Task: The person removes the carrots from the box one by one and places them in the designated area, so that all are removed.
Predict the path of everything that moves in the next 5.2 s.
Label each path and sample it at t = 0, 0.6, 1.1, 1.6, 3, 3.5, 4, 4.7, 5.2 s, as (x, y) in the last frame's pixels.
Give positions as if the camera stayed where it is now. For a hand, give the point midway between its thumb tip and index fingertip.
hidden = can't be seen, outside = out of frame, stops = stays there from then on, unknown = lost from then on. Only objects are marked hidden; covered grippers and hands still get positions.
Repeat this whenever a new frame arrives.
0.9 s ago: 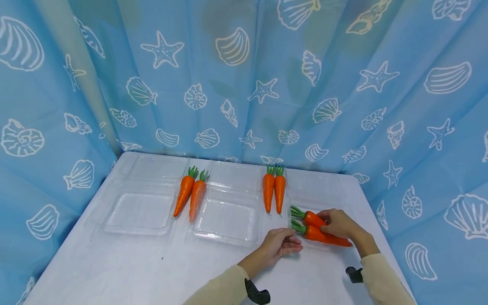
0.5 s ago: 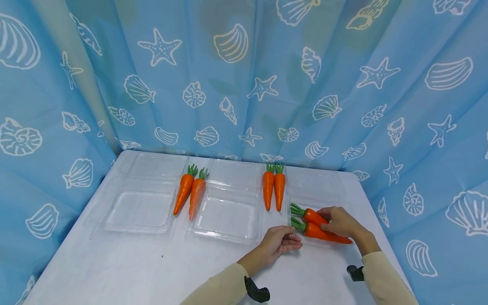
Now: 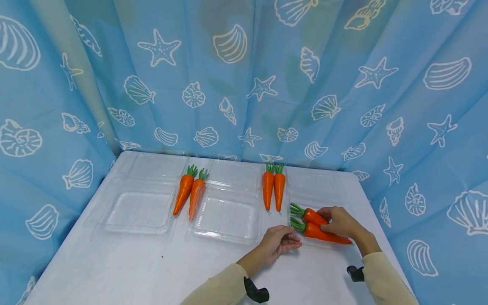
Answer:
orange toy carrot with green top: (315, 218) (313, 217) (312, 218) (315, 214) (349, 198) (359, 207) (351, 213) (348, 217) (343, 213)
right hand: (316, 218) (318, 218) (314, 217) (317, 212) (354, 191) (364, 203) (357, 207) (356, 211) (360, 204)

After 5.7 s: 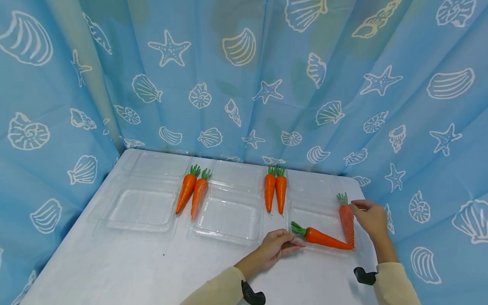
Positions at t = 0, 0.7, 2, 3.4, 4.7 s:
orange toy carrot with green top: (320, 238) (320, 238) (319, 240) (320, 231) (363, 203)
left hand: (296, 235) (296, 234) (294, 237) (294, 234) (296, 259)
right hand: (351, 202) (322, 222) (317, 236) (319, 226) (363, 197)

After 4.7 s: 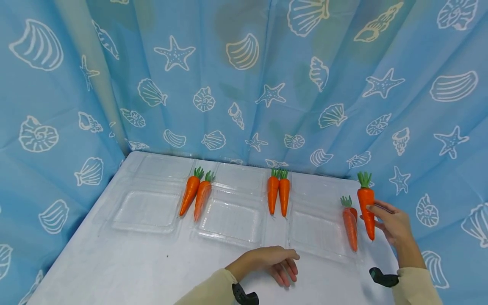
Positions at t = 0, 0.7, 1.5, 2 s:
orange toy carrot with green top: (367, 205) (369, 218) (364, 225) (364, 225)
left hand: (299, 261) (293, 231) (293, 229) (277, 201)
right hand: (366, 200) (370, 213) (367, 220) (366, 222)

